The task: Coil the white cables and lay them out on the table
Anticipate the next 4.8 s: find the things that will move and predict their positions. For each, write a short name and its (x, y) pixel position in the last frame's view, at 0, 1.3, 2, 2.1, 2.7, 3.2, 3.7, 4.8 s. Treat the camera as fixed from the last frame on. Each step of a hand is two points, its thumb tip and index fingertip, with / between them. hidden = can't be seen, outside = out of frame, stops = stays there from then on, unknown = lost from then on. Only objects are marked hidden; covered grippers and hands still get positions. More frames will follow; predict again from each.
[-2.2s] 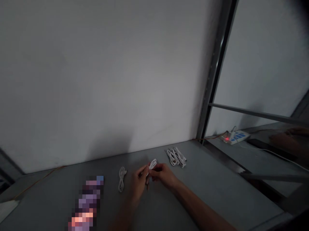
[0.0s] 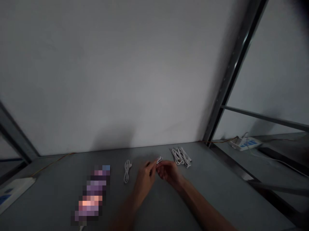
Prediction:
coiled white cable: (157, 162) (153, 173) (154, 169) (154, 169) (157, 168) (153, 167) (154, 168) (152, 166)
left hand: (155, 166)/(159, 160) (154, 166)/(155, 168) (154, 169)/(158, 161) (154, 169)/(158, 160) (156, 169)/(160, 162) (155, 167)/(155, 157) (154, 170)/(156, 159) (152, 167)/(152, 156)
right hand: (158, 162)/(156, 168) (154, 171)/(156, 176) (157, 170)/(158, 174) (157, 170)/(158, 173) (156, 169)/(160, 171) (156, 167)/(157, 171) (156, 167)/(154, 171) (155, 166)/(152, 169)

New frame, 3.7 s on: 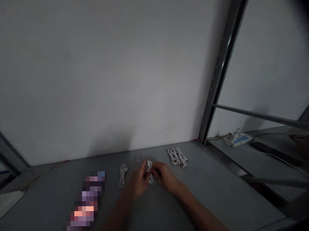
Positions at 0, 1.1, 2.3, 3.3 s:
coiled white cable: (150, 171) (148, 169) (152, 164) (152, 164)

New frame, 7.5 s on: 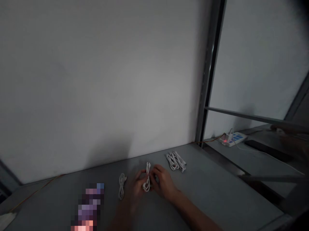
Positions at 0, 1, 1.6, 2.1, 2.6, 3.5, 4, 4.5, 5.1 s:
coiled white cable: (147, 177) (147, 175) (148, 175) (155, 177) (148, 180) (148, 182) (135, 181) (133, 184) (132, 185)
left hand: (149, 172)/(149, 172) (141, 168)/(143, 169) (149, 173)/(150, 177) (150, 179)/(156, 178) (142, 171)/(145, 173) (148, 176)/(149, 181) (134, 177)/(133, 183) (131, 181)/(131, 183) (126, 182)/(129, 174)
right hand: (151, 174)/(150, 179) (151, 172)/(151, 178) (152, 173)/(153, 179) (156, 181)/(156, 181) (150, 175)/(153, 180) (149, 177)/(153, 184) (159, 167)/(159, 173) (172, 164)/(171, 164) (170, 166)/(169, 167)

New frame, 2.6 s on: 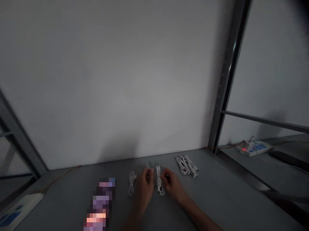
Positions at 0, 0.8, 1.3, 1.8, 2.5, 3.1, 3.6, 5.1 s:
coiled white cable: (159, 180) (158, 182) (145, 179) (143, 182) (142, 183) hidden hidden (137, 184)
coiled white cable: (182, 166) (182, 166) (182, 166) (179, 163) (177, 166) (171, 172) (169, 173) (164, 188)
left hand: (153, 170)/(155, 173) (158, 176)/(159, 181) (144, 176)/(143, 181) (141, 178)/(141, 180) (137, 179)/(139, 172) (138, 179)/(141, 176) (139, 179)/(141, 171) (160, 177)/(163, 182)
right hand: (161, 176)/(163, 180) (159, 177)/(163, 185) (169, 169)/(169, 175) (183, 167)/(182, 167) (181, 169)/(179, 170) (172, 173)/(174, 174) (170, 174)/(172, 176) (163, 178)/(162, 181)

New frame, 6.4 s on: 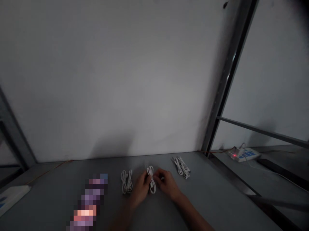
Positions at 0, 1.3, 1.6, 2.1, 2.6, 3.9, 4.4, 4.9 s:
coiled white cable: (152, 179) (150, 177) (151, 178) (151, 178) (151, 180) (148, 178) (151, 181) (153, 185)
left hand: (153, 174)/(153, 175) (153, 172)/(152, 175) (155, 174)/(154, 173) (154, 173)/(153, 173) (154, 173)/(153, 179) (152, 170)/(151, 180) (154, 175)/(151, 176) (153, 183)/(154, 182)

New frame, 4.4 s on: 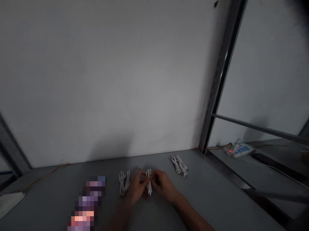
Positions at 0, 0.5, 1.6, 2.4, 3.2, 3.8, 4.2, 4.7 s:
coiled white cable: (149, 181) (151, 185) (152, 184) (151, 182) (151, 185) stops
left hand: (152, 176)/(149, 176) (151, 183)/(152, 182) (151, 184)/(153, 185) (150, 183)/(152, 185) (148, 181)/(154, 179) (149, 178)/(153, 182) (150, 179)/(153, 179) (149, 175)/(151, 178)
right hand: (152, 179)/(151, 181) (154, 183)/(152, 183) (155, 188)/(152, 183) (154, 187)/(152, 182) stops

